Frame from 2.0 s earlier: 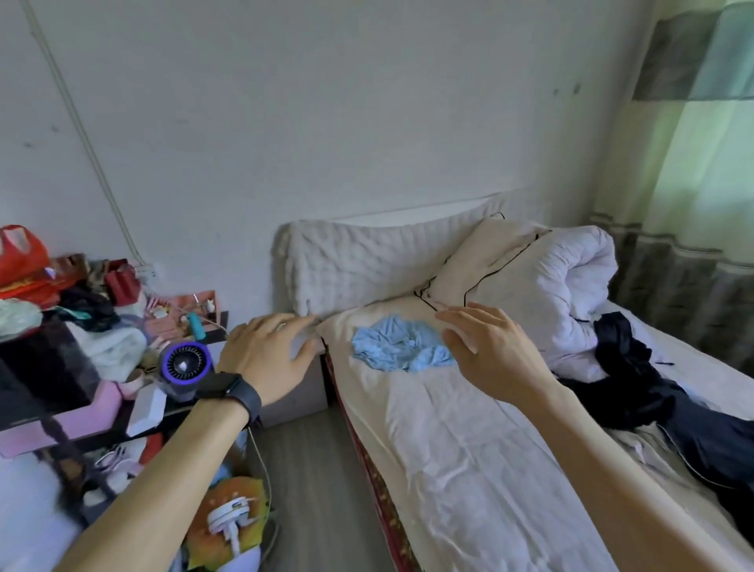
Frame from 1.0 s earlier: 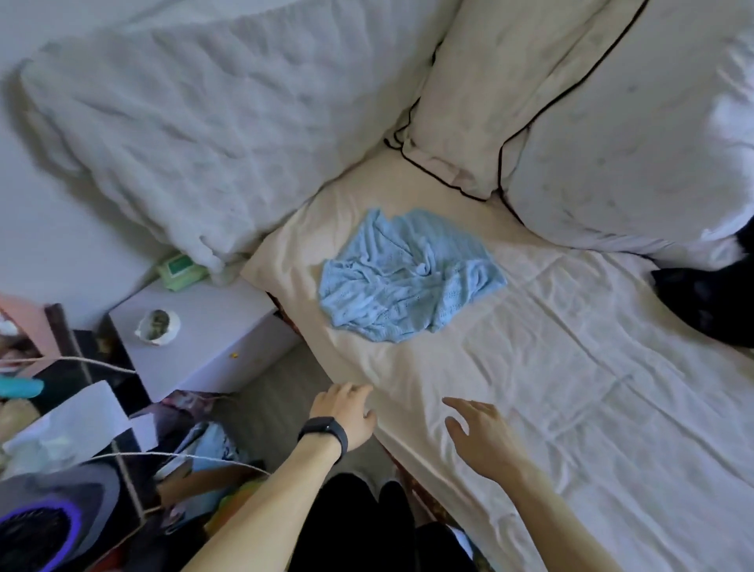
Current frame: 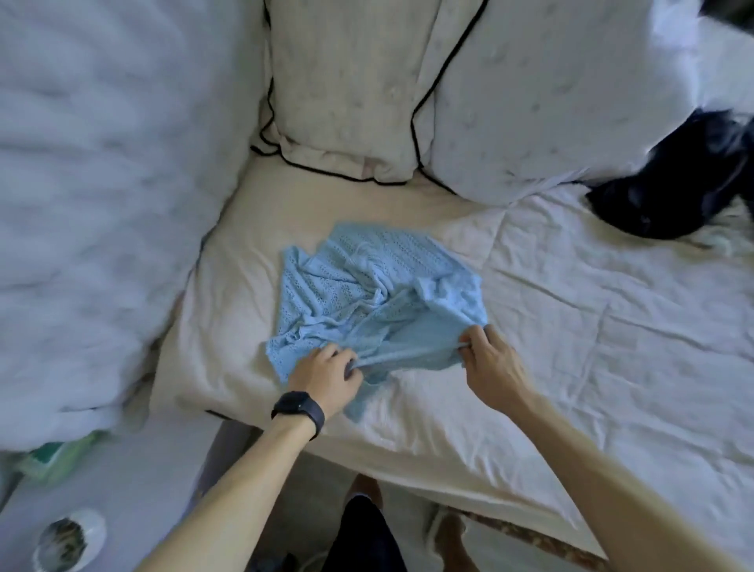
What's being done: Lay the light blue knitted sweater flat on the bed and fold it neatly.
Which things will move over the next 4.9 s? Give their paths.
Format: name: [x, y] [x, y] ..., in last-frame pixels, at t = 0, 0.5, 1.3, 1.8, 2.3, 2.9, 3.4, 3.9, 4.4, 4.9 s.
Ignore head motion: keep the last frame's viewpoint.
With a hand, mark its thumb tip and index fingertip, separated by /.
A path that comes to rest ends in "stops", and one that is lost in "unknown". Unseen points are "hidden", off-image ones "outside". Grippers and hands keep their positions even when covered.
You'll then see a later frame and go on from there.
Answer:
light blue knitted sweater: [377, 309] outside outside outside outside outside outside outside outside outside
left hand: [355, 365]/[352, 369] outside unknown
right hand: [466, 347]/[468, 343] outside unknown

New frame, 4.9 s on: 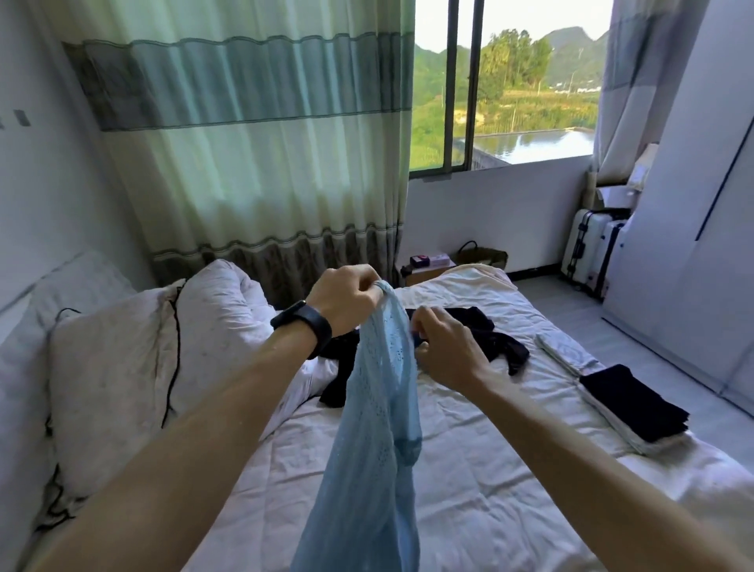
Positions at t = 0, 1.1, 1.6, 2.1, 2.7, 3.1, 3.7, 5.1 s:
light blue knitted sweater: [371, 442] [340, 380] [349, 408] [382, 458] [432, 547] [447, 561] [428, 510] [433, 531]
left hand: [379, 283]/[382, 291] [231, 294]/[233, 308] [218, 324]/[218, 324] [237, 384]/[207, 421] [304, 557]/[273, 545] [320, 488]/[295, 498] [336, 409]/[331, 425] outside/[422, 563]
right hand: [427, 345]/[418, 334] [424, 275]/[439, 253] [457, 316]/[463, 321] [527, 355]/[521, 342] [620, 437]/[633, 445] [571, 418]/[583, 416] [470, 388]/[477, 389] [489, 568]/[494, 543]

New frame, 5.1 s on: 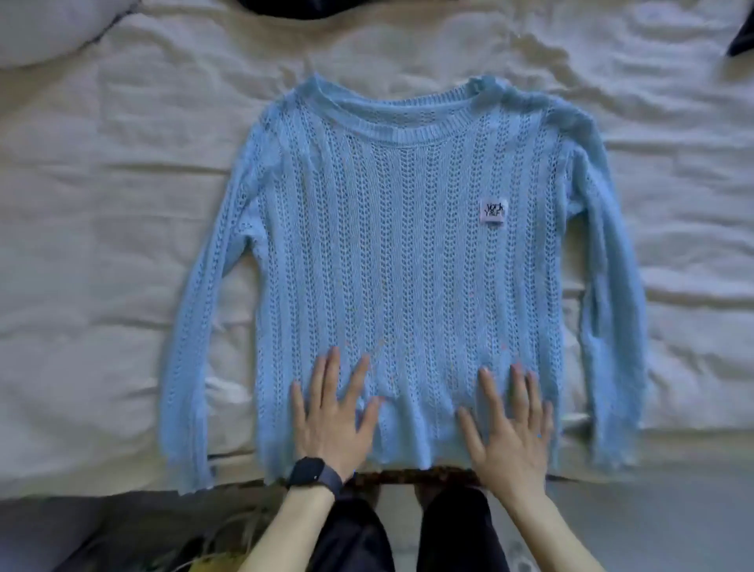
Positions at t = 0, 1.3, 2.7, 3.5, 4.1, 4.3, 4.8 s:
light blue knitted sweater: [406, 277] [406, 277] [367, 294] [454, 258] [468, 239] [492, 235] [498, 223]
left hand: [375, 405]/[363, 364] [394, 434]/[378, 388] [583, 232]/[568, 212] [735, 160]/[712, 159] outside outside outside
right hand: [463, 414]/[488, 374] [473, 448]/[493, 412] outside outside outside outside outside

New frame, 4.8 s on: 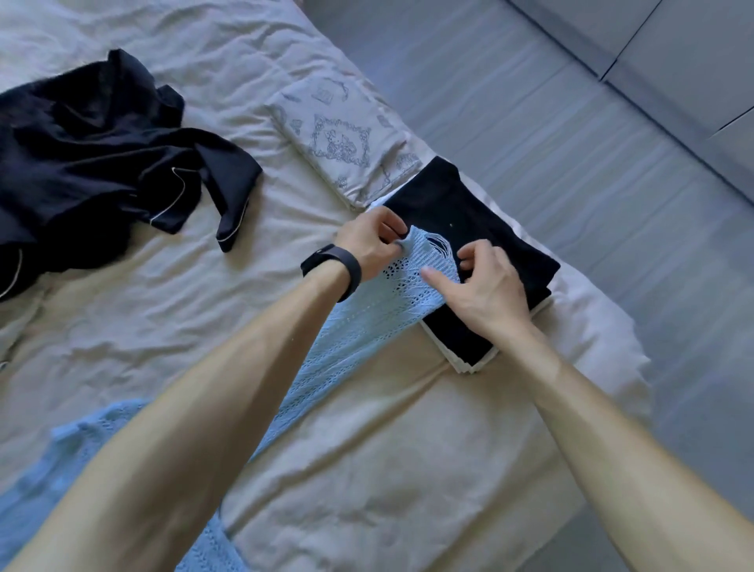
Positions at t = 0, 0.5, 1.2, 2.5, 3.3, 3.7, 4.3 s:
light blue knitted sweater: [130, 519] outside outside outside outside outside outside
left hand: [401, 247]/[402, 234] [341, 315]/[335, 327] outside [139, 410]/[139, 410] outside outside [132, 453]/[120, 432]
right hand: [427, 270]/[458, 259] [324, 370]/[320, 371] outside [166, 507]/[181, 512] outside outside [185, 503]/[187, 507]

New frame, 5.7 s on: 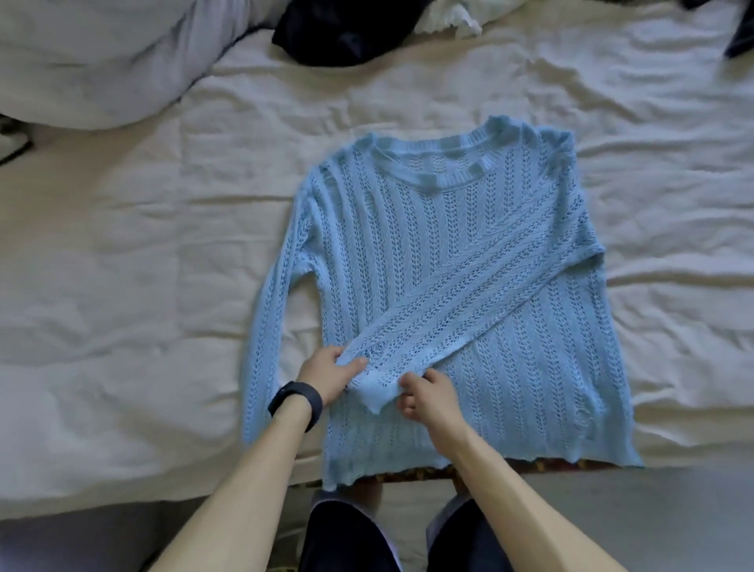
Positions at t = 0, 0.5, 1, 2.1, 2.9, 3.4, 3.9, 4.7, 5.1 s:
light blue knitted sweater: [459, 301] [447, 302] [427, 309] [353, 317] [318, 310] [228, 336] [264, 338] [463, 315] [461, 316]
left hand: [367, 357]/[359, 368] [381, 407]/[361, 361] [267, 425]/[245, 422] [123, 407]/[115, 415] [73, 375]/[66, 379] [13, 377]/outside [31, 360]/[15, 355] [360, 359]/[342, 324] [345, 325]/[323, 309]
right hand: [401, 382]/[407, 382] [388, 350]/[412, 315] [333, 368]/[340, 330] [199, 290]/[185, 261] [152, 312]/[160, 294] [75, 294]/[72, 294] [72, 330]/[105, 315] [574, 408]/[578, 406] [597, 394]/[606, 390]

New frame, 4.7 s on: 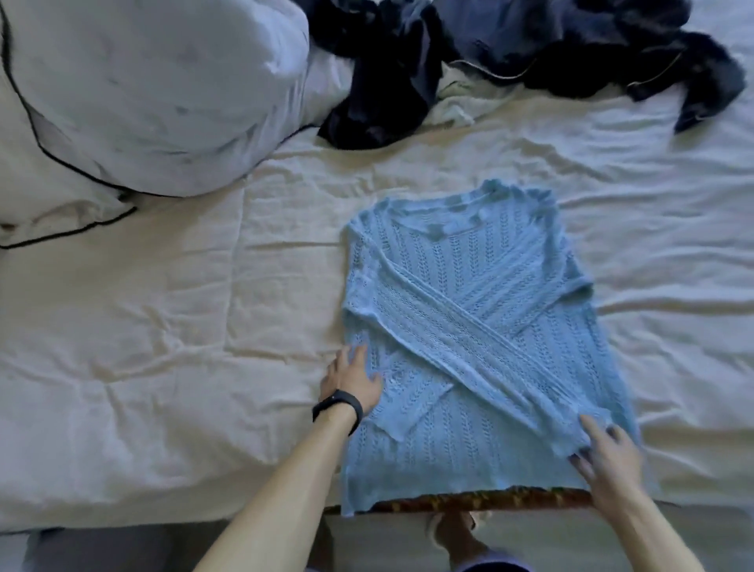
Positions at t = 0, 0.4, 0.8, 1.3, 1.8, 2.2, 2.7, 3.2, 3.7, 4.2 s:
light blue knitted sweater: [471, 342] [468, 344] [469, 334] [445, 319] [444, 317] [459, 326] [455, 326] [458, 332] stops
left hand: [378, 374]/[364, 345] [366, 346]/[348, 332] [344, 312]/[342, 300] [335, 316]/[336, 307] [339, 290]/[338, 310] [349, 249]/[332, 250] [390, 271]/[376, 252] [454, 343]/[455, 302] [419, 406]/[393, 372] [389, 484]/[381, 493]
right hand: [577, 419]/[583, 422] [601, 411]/[609, 407] [474, 304]/[497, 289] [330, 226]/[338, 227] [325, 241]/[330, 234] [449, 306]/[460, 300] [485, 336]/[497, 322] [481, 368]/[500, 335] [549, 409]/[563, 374] [615, 484]/[615, 480]

